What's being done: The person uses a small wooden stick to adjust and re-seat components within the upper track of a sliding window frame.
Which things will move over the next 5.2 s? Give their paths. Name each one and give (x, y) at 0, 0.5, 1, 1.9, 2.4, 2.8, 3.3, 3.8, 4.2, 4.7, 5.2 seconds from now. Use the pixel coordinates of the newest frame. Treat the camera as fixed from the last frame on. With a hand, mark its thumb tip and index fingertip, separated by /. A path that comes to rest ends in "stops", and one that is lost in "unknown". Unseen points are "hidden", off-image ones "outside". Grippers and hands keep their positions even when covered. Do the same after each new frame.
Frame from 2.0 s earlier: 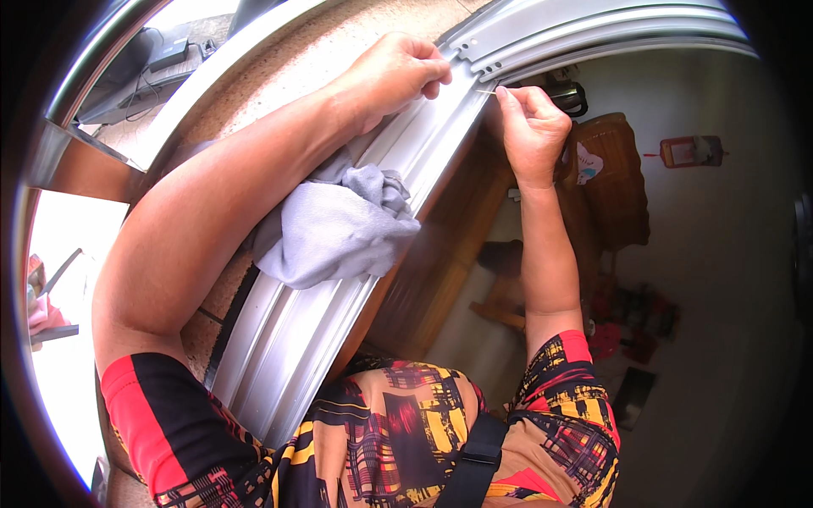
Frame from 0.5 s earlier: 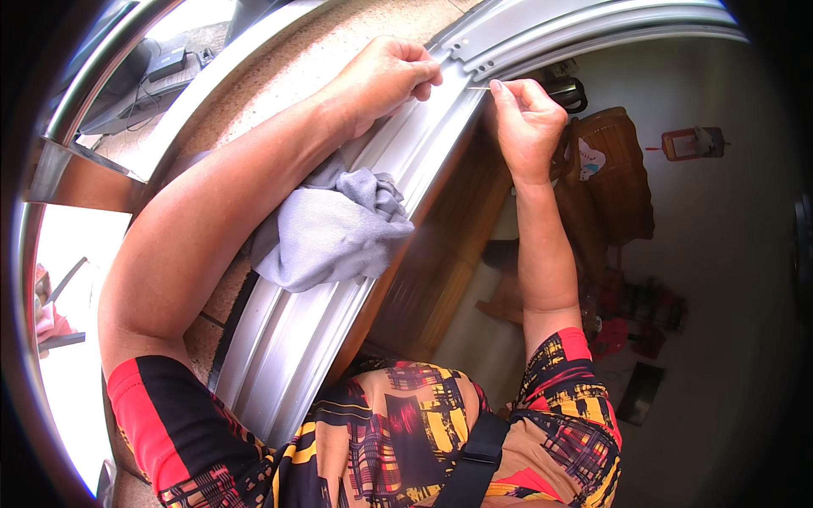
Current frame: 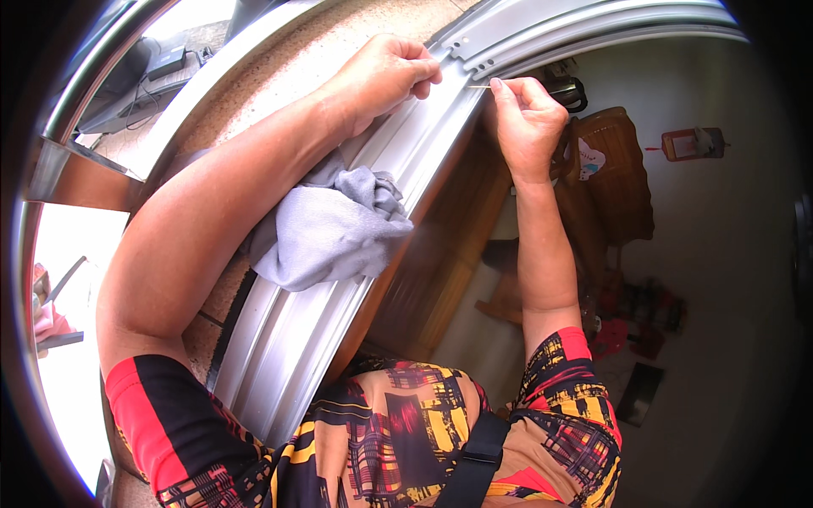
small wooden stick: (480, 86) (486, 89) (487, 75) (446, 309) (412, 299) (423, 315) (471, 246) outside outside (433, 28) (447, 29)
left hand: (441, 68)/(440, 83) (442, 67)/(440, 83) (452, 52)/(449, 74) (336, 25)/(337, 38) (393, 137)/(406, 160) (395, 153)/(415, 174) (384, 127)/(402, 135) (400, 134)/(418, 137) (410, 148)/(424, 152) stops
right hand: (495, 82)/(499, 90) (502, 82)/(504, 91) (497, 69)/(498, 76) (458, 306)/(457, 314) (424, 297)/(423, 305) (434, 314)/(433, 324) (488, 243)/(483, 244) outside outside (449, 21)/(453, 27) (465, 26)/(466, 33)

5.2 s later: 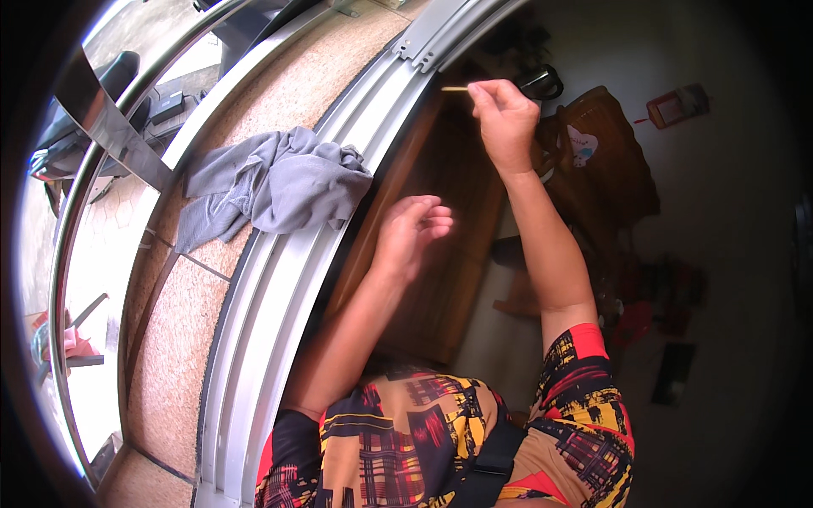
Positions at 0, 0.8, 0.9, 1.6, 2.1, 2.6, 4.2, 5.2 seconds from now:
small wooden stick: (455, 88) (454, 67) (463, 57) (449, 71) (490, 240) (428, 339) hidden (447, 185)
small dark clump of debris: hidden hidden hidden hidden (420, 216) (403, 233) (327, 222) (381, 104)
right hand: (471, 85)/(472, 91) (463, 64)/(470, 69) (471, 59)/(477, 63) (465, 69)/(470, 78) (504, 236)/(504, 242) (438, 335)/(437, 340) (428, 315)/(425, 322) (456, 185)/(454, 190)

